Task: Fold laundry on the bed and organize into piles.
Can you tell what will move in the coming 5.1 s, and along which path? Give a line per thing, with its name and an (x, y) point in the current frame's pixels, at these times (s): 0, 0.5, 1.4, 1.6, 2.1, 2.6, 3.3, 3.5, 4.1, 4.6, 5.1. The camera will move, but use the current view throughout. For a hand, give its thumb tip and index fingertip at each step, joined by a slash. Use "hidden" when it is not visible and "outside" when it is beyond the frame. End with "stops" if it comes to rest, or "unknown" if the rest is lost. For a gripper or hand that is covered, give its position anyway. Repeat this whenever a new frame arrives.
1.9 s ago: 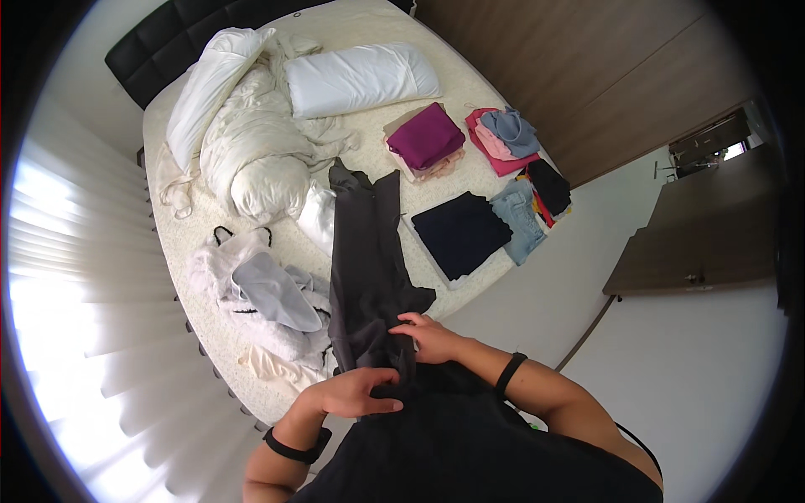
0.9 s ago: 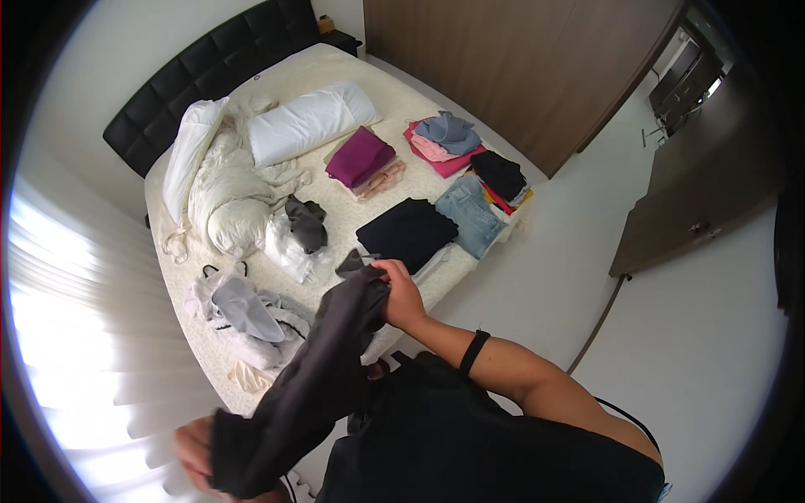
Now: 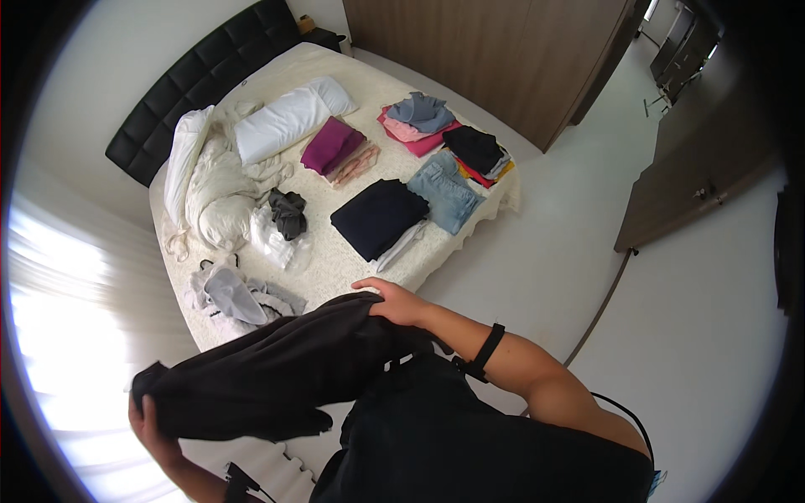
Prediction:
dark gray hooded jacket: (277, 371) (290, 350) (290, 337) (274, 323) (274, 335) (262, 341) (247, 365) (243, 364) (255, 375) (240, 356) (258, 321)
left hand: (144, 396)/(144, 376) (180, 382)/(181, 369) (185, 343)/(191, 348) (184, 343)/(198, 344) (185, 382)/(180, 372) (165, 368)/(166, 366) (185, 357)/(198, 338) (186, 367)/(198, 353) (229, 372)/(213, 351) (194, 384)/(173, 361) (188, 379)/(220, 365)
right hand: (365, 309)/(353, 289) (396, 314)/(379, 285) (343, 247)/(346, 244) (304, 253)/(303, 257) (300, 238)/(298, 242) (276, 214)/(272, 216) (292, 445)/(272, 440) (282, 350)/(292, 326) (146, 301)/(136, 263) (217, 283)/(218, 286) (188, 207)/(207, 190)

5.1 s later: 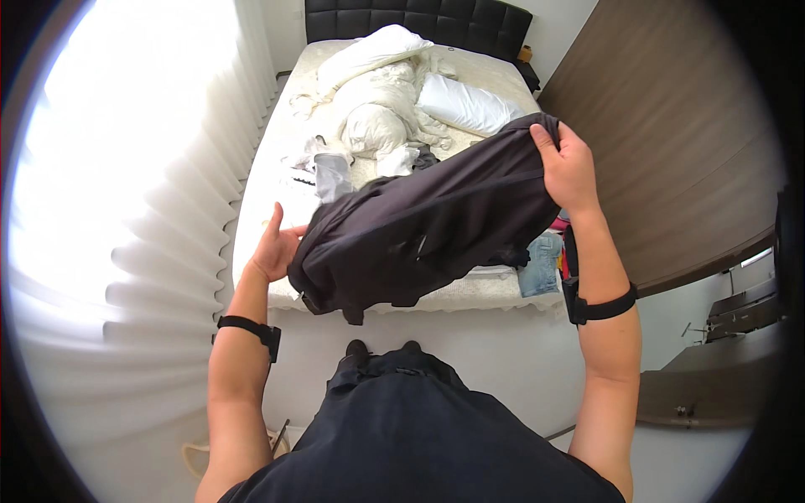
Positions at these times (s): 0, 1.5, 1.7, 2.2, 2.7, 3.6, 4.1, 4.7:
dark gray hooded jacket: (421, 226) (384, 207) (384, 210) (380, 217) (367, 212) (360, 221) (351, 217) (376, 197)
left hand: (289, 206)/(330, 225) (318, 166)/(309, 160) (351, 247)/(347, 239) (368, 312)/(363, 309) (356, 240)/(353, 236) (322, 187)/(317, 181) (299, 225)/(295, 224) (355, 231)/(349, 216)
right hand: (536, 124)/(536, 127) (458, 172)/(466, 164) (451, 260)/(455, 259) (453, 284)/(459, 281) (374, 303)/(370, 292) (409, 284)/(417, 275) (423, 250)/(429, 250) (458, 191)/(461, 183)

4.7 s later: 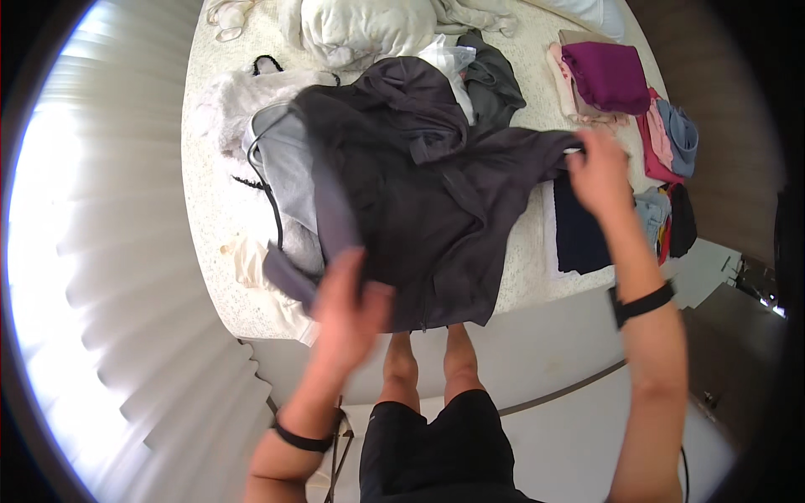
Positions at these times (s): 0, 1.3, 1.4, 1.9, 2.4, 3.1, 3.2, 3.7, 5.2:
dark gray hooded jacket: (409, 195) (427, 205) (430, 200) (427, 212) (441, 257) (480, 300) (501, 314) (474, 258) (459, 198)
left hand: (381, 293)/(359, 255) (367, 248)/(341, 233) (380, 226)/(352, 221) (345, 255)/(361, 252) (419, 346)/(418, 308) outside/(448, 482) outside/(448, 493) (303, 319)/(268, 212) (479, 296)/(473, 262)
right hand: (574, 157)/(580, 139) (504, 199)/(527, 176) (491, 171)/(509, 139) (502, 212)/(489, 199) (477, 339)/(469, 280) (540, 468)/(504, 403) (544, 475)/(509, 412) (646, 279)/(652, 160) (494, 306)/(494, 303)

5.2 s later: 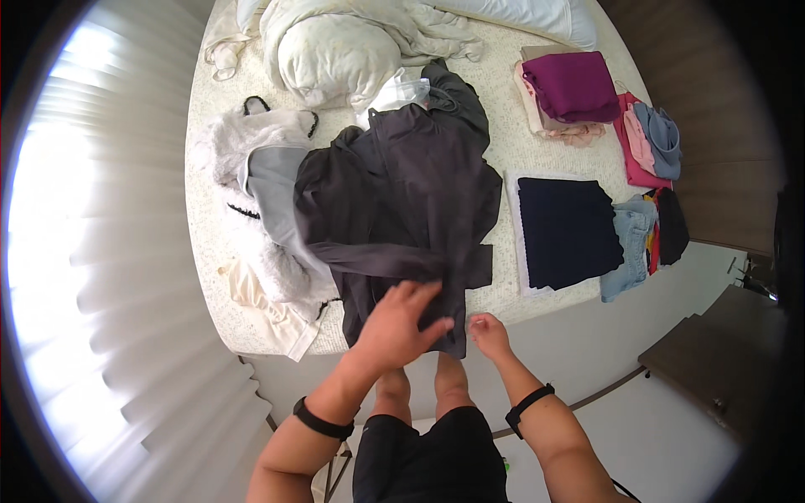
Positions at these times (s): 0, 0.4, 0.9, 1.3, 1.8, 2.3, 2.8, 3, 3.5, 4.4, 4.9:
dark gray hooded jacket: (402, 220) (424, 226) (428, 217) (416, 226) (403, 230) (434, 245) (425, 244) (439, 239) (420, 249) (432, 254) (431, 244)
left hand: (429, 310)/(422, 278) (372, 228)/(373, 226) (438, 266)/(442, 247) (388, 326)/(385, 309) (370, 320)/(360, 313) (399, 359)/(401, 356) (384, 335)/(383, 334) (393, 330)/(393, 337) (375, 336)/(378, 337) (389, 353)/(385, 353) (383, 309)/(377, 307)
right hand: (472, 325)/(474, 321) (484, 272)/(493, 270) (636, 260)/(638, 256) (422, 341)/(415, 326) (438, 303)/(448, 297) (502, 315)/(510, 308) (476, 312)/(487, 308) (428, 328)/(437, 333) (484, 317)/(488, 304) (452, 336)/(459, 339) (509, 329)/(522, 322)

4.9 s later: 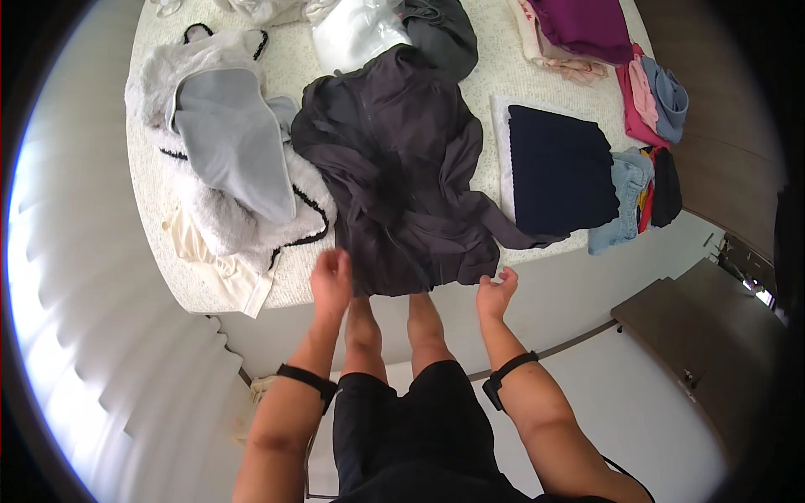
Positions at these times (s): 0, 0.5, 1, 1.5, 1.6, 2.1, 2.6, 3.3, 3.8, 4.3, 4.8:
dark gray hooded jacket: (402, 176) (402, 176) (402, 176) (401, 171) (389, 164) (395, 165) (395, 165) (395, 165) (388, 178) (409, 163) (404, 162)
light gray garment: (235, 138) (215, 137) (223, 137) (224, 111) stops
fluffy white garment with black trim: (195, 174) (177, 181) (185, 168) stops
left hand: (343, 253)/(336, 251) (229, 177)/(214, 182) (284, 169)/(268, 168) (308, 136)/(307, 133) (286, 123)/(285, 118) (316, 169)/(310, 170) (463, 181)/(443, 171) (335, 159)/(322, 147) (357, 291)/(344, 270) (467, 302)/(459, 265) (334, 142)/(342, 145)
right hand: (486, 275)/(501, 269) (462, 268)/(471, 250) (471, 156)/(483, 143) (457, 93)/(464, 88) (475, 77)/(479, 72) (514, 186)/(526, 169) (530, 254)/(543, 245) (430, 289)/(437, 284) (462, 267)/(470, 253) (469, 263)/(462, 257) (450, 271)/(454, 252)

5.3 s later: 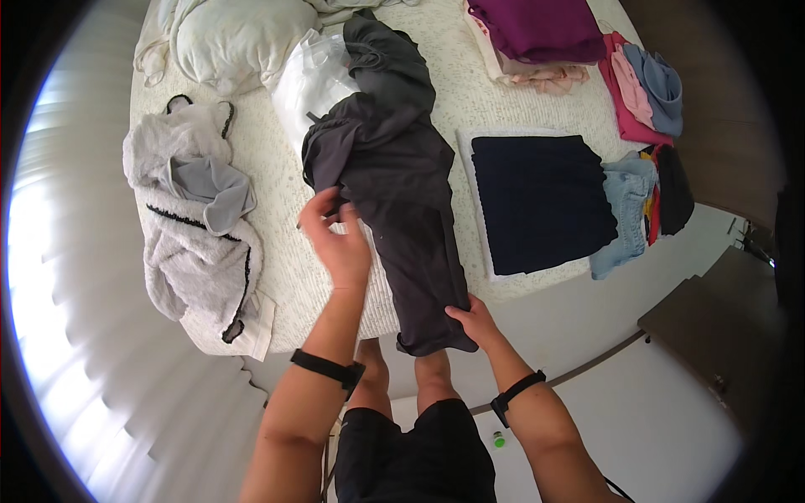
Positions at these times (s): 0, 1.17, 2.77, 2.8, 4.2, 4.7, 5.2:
dark gray hooded jacket: (396, 207) (336, 242) (321, 225) (327, 222) (395, 273) (332, 238) (335, 239)
left hand: (352, 204)/(331, 187) (316, 270)/(306, 271) (323, 277)/(322, 279) (335, 277)/(333, 278) (331, 261)/(313, 248) (263, 226)/(261, 223) (280, 236)/(287, 237)
right hand: (446, 308)/(447, 296) (434, 302)/(442, 297) (378, 258)/(406, 226) (382, 261)/(408, 235) (475, 320)/(470, 302) (404, 270)/(398, 243) (411, 286)/(405, 255)

